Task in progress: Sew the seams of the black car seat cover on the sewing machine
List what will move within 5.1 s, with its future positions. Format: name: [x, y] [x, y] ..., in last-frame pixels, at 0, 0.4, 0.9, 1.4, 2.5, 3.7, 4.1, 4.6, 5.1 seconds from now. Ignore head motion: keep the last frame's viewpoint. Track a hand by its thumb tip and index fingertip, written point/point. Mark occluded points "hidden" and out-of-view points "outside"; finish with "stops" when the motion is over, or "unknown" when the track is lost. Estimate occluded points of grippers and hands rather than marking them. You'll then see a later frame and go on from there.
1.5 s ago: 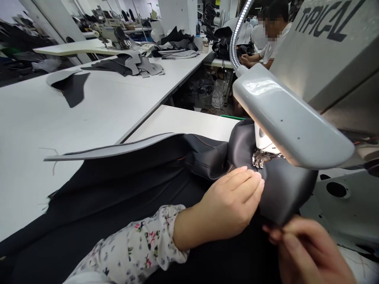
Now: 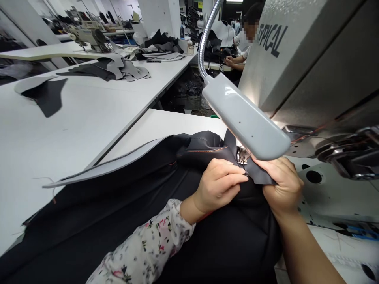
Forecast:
black car seat cover with orange stripe: [175, 193] [165, 197] [170, 211] [152, 215] [240, 187] [246, 190] [248, 192] [248, 189] [245, 187]
left hand: [241, 182]/[247, 181] [230, 165]/[235, 174] [199, 282]/[209, 246] [84, 267]/[113, 256] [222, 192]/[233, 177] [240, 183]/[247, 178] [242, 185]/[249, 179] [239, 184]/[242, 189] [231, 182]/[243, 186]

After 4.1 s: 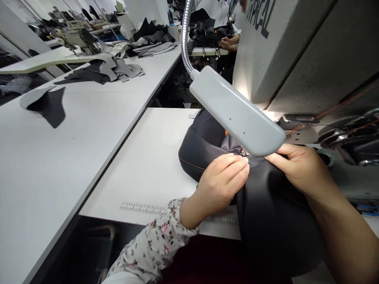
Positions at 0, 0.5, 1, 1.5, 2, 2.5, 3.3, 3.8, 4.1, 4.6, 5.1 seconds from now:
black car seat cover with orange stripe: [252, 181] [251, 179] [249, 177] [242, 173] [243, 174] [233, 172] [237, 175] [243, 179] [252, 188] [244, 182] [227, 188]
blue thread snips: hidden hidden [371, 207] [371, 207] outside [279, 167] [339, 198] [299, 186] outside outside outside
left hand: [244, 176]/[252, 170] [242, 176]/[245, 180] [234, 174]/[246, 177] [296, 188]/[274, 169] [287, 192]/[277, 161] [280, 189]/[277, 174] [272, 194]/[281, 166] [276, 204]/[297, 177] [223, 241]/[243, 236] [221, 183]/[224, 188] [209, 147]/[208, 152]
right hand: [263, 152]/[256, 150] [264, 153]/[257, 148] [265, 150]/[255, 146] [353, 214]/[340, 202] outside/[372, 229] [295, 179]/[286, 159] [322, 198]/[317, 176] [291, 181]/[281, 168] [378, 223]/outside [349, 216]/[346, 200] [262, 182]/[249, 172]

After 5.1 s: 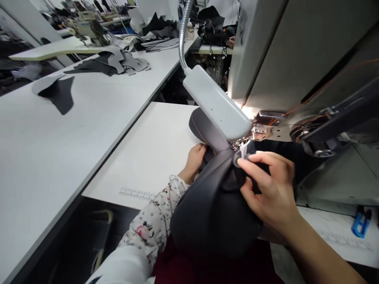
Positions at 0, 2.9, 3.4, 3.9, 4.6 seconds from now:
black car seat cover with orange stripe: [219, 181] [231, 170] [235, 172] [241, 174] [238, 168]
left hand: [205, 142]/[205, 148] [181, 144]/[200, 139] [197, 160]/[199, 156] [221, 195]/[235, 187] [215, 189]/[229, 186]
right hand: [249, 176]/[236, 165] [267, 197]/[239, 192] unknown

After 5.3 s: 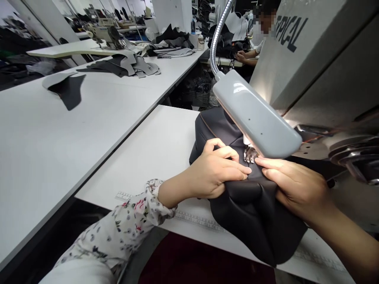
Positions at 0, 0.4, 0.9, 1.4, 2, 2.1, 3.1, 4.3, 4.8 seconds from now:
black car seat cover with orange stripe: [246, 185] [247, 178] [242, 175] [244, 178] [241, 174] [241, 173] [241, 166] [249, 168] [245, 180]
left hand: [230, 176]/[246, 181] [232, 165]/[249, 173] [237, 223]/[245, 217] [225, 213]/[238, 207] [239, 216]/[243, 213] [241, 208]/[237, 208] [239, 191]/[239, 192] [231, 194]/[242, 195] [246, 185]/[249, 181]
right hand: [277, 177]/[263, 176] [285, 182]/[271, 177] [274, 242]/[251, 250] [281, 228]/[261, 208] [277, 221]/[252, 209] [282, 222]/[253, 207] [288, 208]/[257, 197] [272, 221]/[259, 214] [251, 221]/[256, 187]

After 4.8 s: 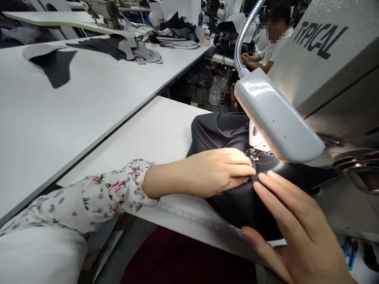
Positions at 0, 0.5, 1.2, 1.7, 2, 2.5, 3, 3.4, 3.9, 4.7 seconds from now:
black car seat cover with orange stripe: [246, 180] [248, 174] [244, 173] [240, 159] [237, 155] [243, 159] [226, 150] [227, 155] [239, 170] [247, 179]
left hand: [246, 185]/[248, 181] [234, 184]/[237, 195] [238, 182]/[238, 186] [249, 183]/[242, 181] [251, 183]/[250, 179] [248, 177]/[252, 174] [253, 171]/[249, 176] [261, 167]/[247, 171] [265, 162]/[246, 171] [266, 162]/[245, 172]
right hand: [249, 219]/[259, 187] [255, 213]/[251, 192] [256, 200]/[250, 182] [265, 188]/[252, 177] [272, 182]/[255, 172] [309, 203]/[316, 188] [278, 193]/[276, 191] [229, 187]/[230, 180] [258, 187]/[245, 177] [271, 189]/[250, 173]

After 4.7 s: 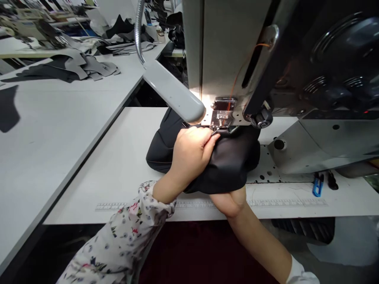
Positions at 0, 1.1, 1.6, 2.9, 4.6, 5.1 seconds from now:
black car seat cover with orange stripe: [210, 154] [207, 154] [195, 151] [191, 146] [187, 151] [189, 147]
left hand: [219, 135]/[208, 149] [216, 166]/[216, 152] [193, 149]/[211, 159] [202, 153]/[212, 153] [249, 205]/[218, 156] [252, 208]/[218, 156]
right hand: [229, 155]/[214, 148] [221, 183]/[219, 169] [226, 163]/[213, 151] [234, 146]/[218, 140] unknown

